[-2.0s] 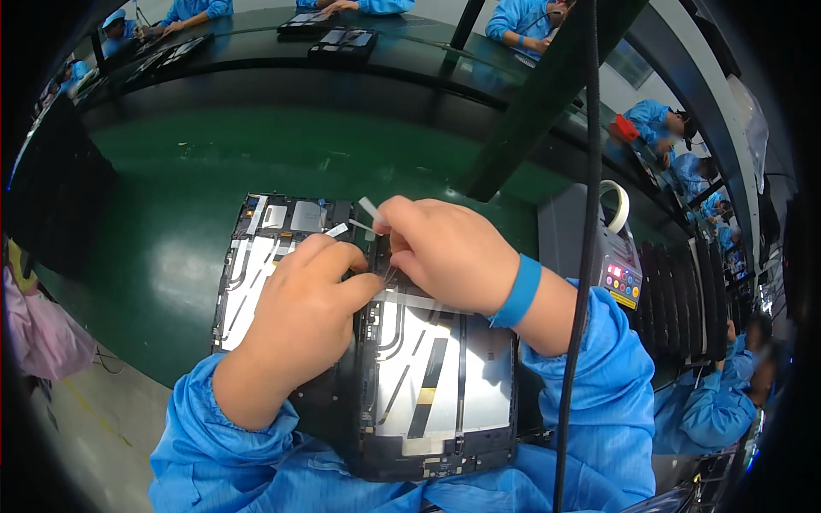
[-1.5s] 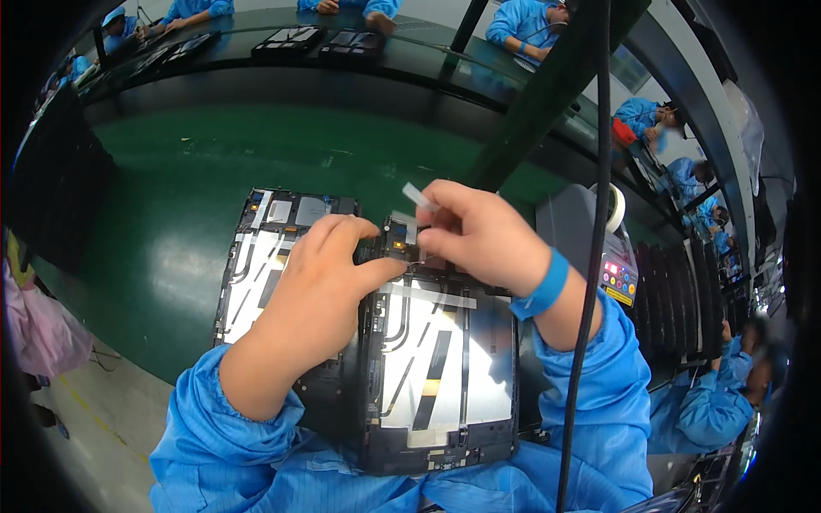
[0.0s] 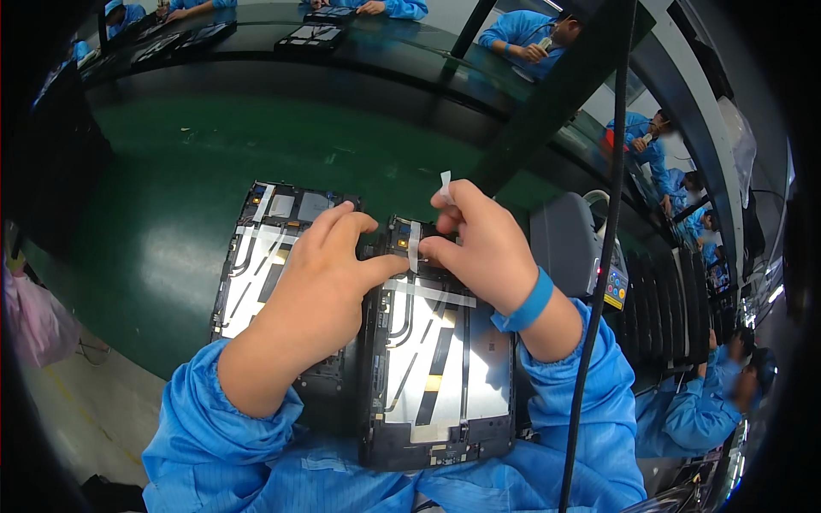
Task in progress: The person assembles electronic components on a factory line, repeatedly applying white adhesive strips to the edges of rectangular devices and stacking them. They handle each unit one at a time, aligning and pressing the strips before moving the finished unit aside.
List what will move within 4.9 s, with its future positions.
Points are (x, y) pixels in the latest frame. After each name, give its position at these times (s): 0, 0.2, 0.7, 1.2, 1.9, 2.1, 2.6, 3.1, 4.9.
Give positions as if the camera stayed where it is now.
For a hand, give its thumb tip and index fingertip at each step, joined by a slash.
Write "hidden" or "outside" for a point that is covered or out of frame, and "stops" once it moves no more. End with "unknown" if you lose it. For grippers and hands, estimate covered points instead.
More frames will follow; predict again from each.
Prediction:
black tablet assembly with silver back plate: (282, 272) (282, 272) (282, 272) (282, 272) (282, 272) (282, 272) (282, 272) (297, 262) (281, 182)
black tablet assembly with silver back plate: (440, 349) (440, 349) (440, 349) (440, 349) (440, 349) (440, 349) (440, 349) (440, 349) (406, 360)
short white adhesive strip: (445, 185) (428, 240) hidden hidden (455, 344) (440, 334) (522, 292) (504, 306) (480, 221)
left hand: (352, 278)/(400, 264) (360, 280)/(401, 267) (394, 321)/(420, 287) (403, 406)/(427, 384) (463, 432)/(476, 419) (437, 418)/(456, 400) (328, 304)/(337, 261) (283, 361)/(295, 300) (436, 307)/(452, 284)
right hand: (434, 240)/(433, 221) (439, 275)/(418, 253) (436, 337)/(435, 329) (456, 408)/(465, 400) (449, 376)/(458, 375) (445, 359)/(452, 359) (503, 303)/(507, 291) (493, 320)/(484, 300) (464, 288)/(481, 233)

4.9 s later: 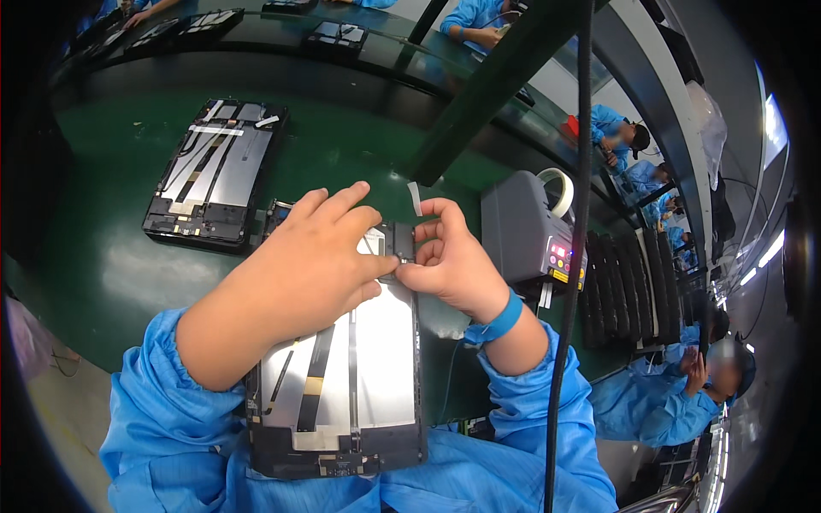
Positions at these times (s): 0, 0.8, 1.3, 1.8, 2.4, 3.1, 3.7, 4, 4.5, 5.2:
short white adhesive strip: (416, 198) (413, 199) (436, 206) (439, 204) (426, 208) (413, 201) (412, 260) (398, 276) (398, 271) (396, 267)
left hand: (367, 291)/(384, 265) (364, 297)/(381, 268) (365, 295)/(382, 266) (364, 294)/(385, 266) (374, 299)/(396, 268) (368, 289)/(387, 257) (366, 300)/(385, 255) (365, 295)/(384, 256) (360, 306)/(382, 280) (362, 303)/(381, 278)
right hand: (399, 269)/(419, 211) (406, 272)/(421, 209) (411, 270)/(435, 215) (421, 256)/(436, 216) (420, 242)/(417, 215) (405, 257)/(408, 211) (421, 257)/(423, 255) (406, 266)/(412, 264) (404, 263)/(410, 261) (402, 257)/(412, 255)

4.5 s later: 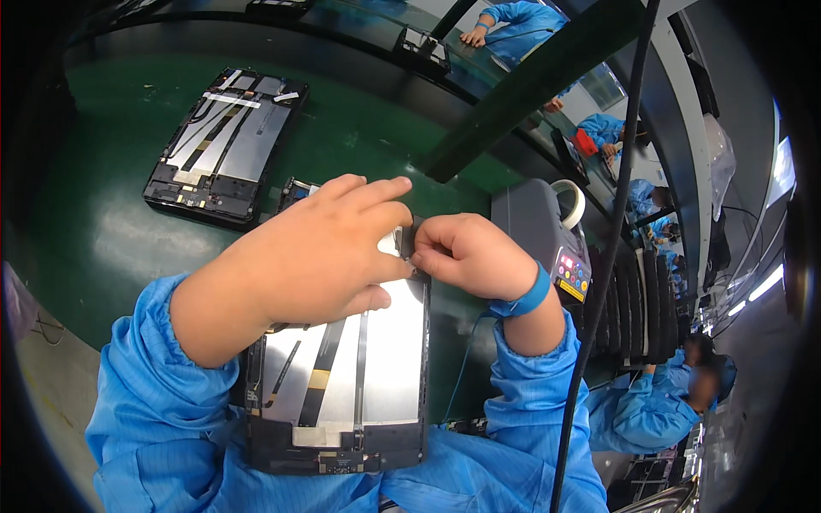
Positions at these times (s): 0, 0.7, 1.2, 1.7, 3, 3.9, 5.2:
black tablet assembly with silver back plate: (340, 341) (340, 341) (340, 341) (340, 341) (225, 120) stops
short white adhesive strip: hidden hidden hidden (309, 218) (234, 61) stops
short white adhesive strip: (412, 267) (410, 262) (407, 256) (394, 247) (283, 89) (290, 87) (290, 87)
short white adhesive strip: hidden hidden hidden (559, 310) (559, 310) hidden (256, 213)
short white adhesive strip: hidden hidden hidden (568, 316) (568, 316) hidden (255, 195)
left hand: (371, 299)/(396, 274) (373, 296)/(395, 272) (374, 297)/(395, 273) (283, 360)/(265, 269) (178, 123)/(184, 87) (386, 413)/(388, 396) (243, 275)/(258, 274)
right hand: (417, 259)/(423, 257) (415, 252)/(425, 251) (411, 242)/(432, 249) (415, 303)/(421, 273) (503, 371)/(508, 343) (411, 417)/(388, 403) (292, 233)/(290, 209)

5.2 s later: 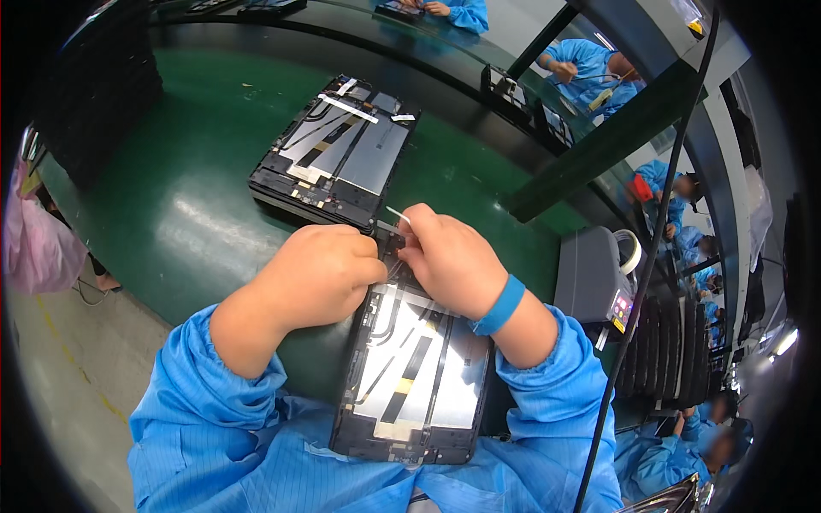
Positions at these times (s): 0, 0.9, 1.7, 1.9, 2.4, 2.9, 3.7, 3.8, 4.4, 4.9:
short white adhesive strip: (389, 228) (398, 265) (408, 260) (411, 259) (411, 261) (410, 253) stops
short white adhesive strip: (399, 214) hidden (418, 223) (417, 221) (418, 221) (439, 213) (487, 252) (495, 259) (530, 289) (485, 229)
left hand: (357, 280)/(373, 281) (367, 269)/(391, 269) (360, 268)/(394, 271) (359, 269)/(394, 271) (358, 267)/(392, 270) (356, 265)/(392, 267) (380, 321)/(400, 286) (415, 381)/(427, 356) (474, 334)/(501, 302) (443, 323)/(467, 298)
right hand: (406, 251)/(410, 230) (407, 268)/(408, 253) (417, 249)/(424, 254) (417, 247)/(426, 253) (418, 249)/(424, 254) (421, 250)/(441, 246) (420, 335)/(410, 305) (431, 386)/(422, 352) (526, 301)/(522, 306) (467, 280)/(474, 239)

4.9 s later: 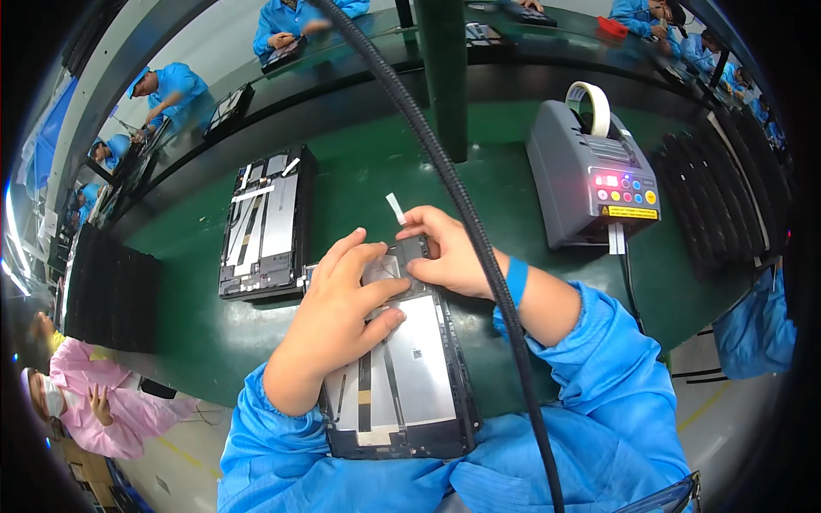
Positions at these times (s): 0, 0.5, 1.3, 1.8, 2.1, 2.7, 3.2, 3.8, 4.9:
black tablet assembly with silver back plate: (393, 353) (388, 356) (388, 356) (388, 356) (371, 365) (250, 205) (260, 213) stops
black tablet assembly with silver back plate: hidden hidden hidden hidden hidden (404, 345) (404, 345) (399, 340) (429, 348)
short white adhesive strip: (323, 286) (323, 286) (323, 286) (323, 286) (286, 294) (223, 154) (235, 167) stops
short white adhesive strip: (396, 209) (411, 248) (408, 276) (411, 275) (400, 268) (281, 143) (283, 155) stops
short white adhesive strip: hidden hidden hidden (611, 243) (611, 243) (611, 243) (611, 243) (603, 229) (418, 376)
short white adhesive strip: hidden hidden hidden (619, 243) (619, 243) (619, 243) (619, 243) (611, 229) (423, 371)
left hand: (398, 322)/(404, 288) (393, 308)/(399, 279) (399, 288)/(398, 275) (334, 383)/(293, 318) (378, 485)/(290, 374) (228, 283)/(201, 224) (251, 289)/(220, 240) (368, 363)/(330, 318) (396, 394)/(392, 380)
right hand: (409, 266)/(406, 220) (418, 246)/(426, 246) (418, 275)/(434, 269) (424, 310)/(448, 254) (411, 341)/(426, 261) (282, 175)/(307, 148) (290, 201)/(319, 166) (615, 236)/(605, 245) (426, 384)/(437, 375)

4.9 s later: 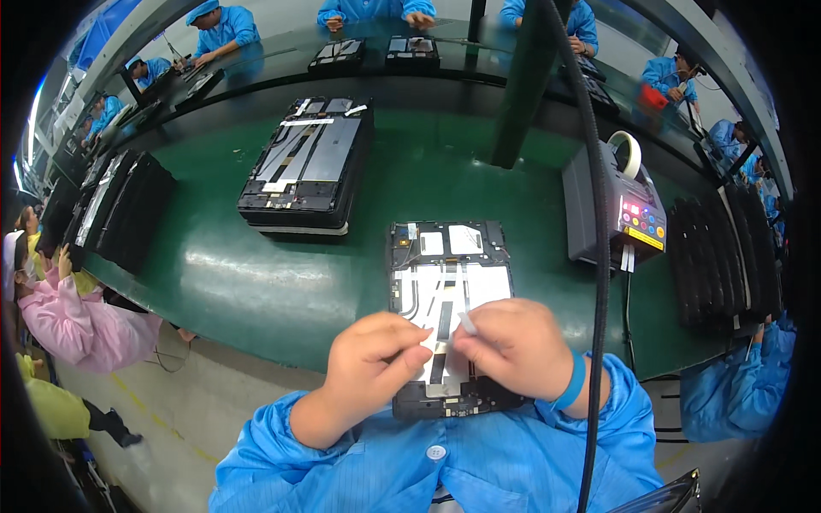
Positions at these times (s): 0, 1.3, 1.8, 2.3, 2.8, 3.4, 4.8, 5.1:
short white adhesive strip: (462, 328) (394, 234) (404, 239) (417, 249) (407, 260) (418, 245) (414, 239) hidden
short white adhesive strip: (468, 323) (397, 214) (404, 216) (414, 227) (410, 218) (417, 222) (422, 248) (413, 242)
left hand: (425, 350)/(424, 334) (397, 287)/(396, 271) (397, 287)/(398, 260) (396, 286)/(406, 263) (395, 286)/(403, 265) (401, 285)/(410, 265) (398, 286)/(409, 264) (405, 295)/(411, 262)
right hand: (460, 342)/(470, 337) (412, 247)/(410, 231) (422, 251)/(414, 235) (428, 249)/(424, 236) (415, 251)/(419, 238) (421, 240)/(431, 238) (443, 270)/(421, 255) (435, 267)/(428, 256)

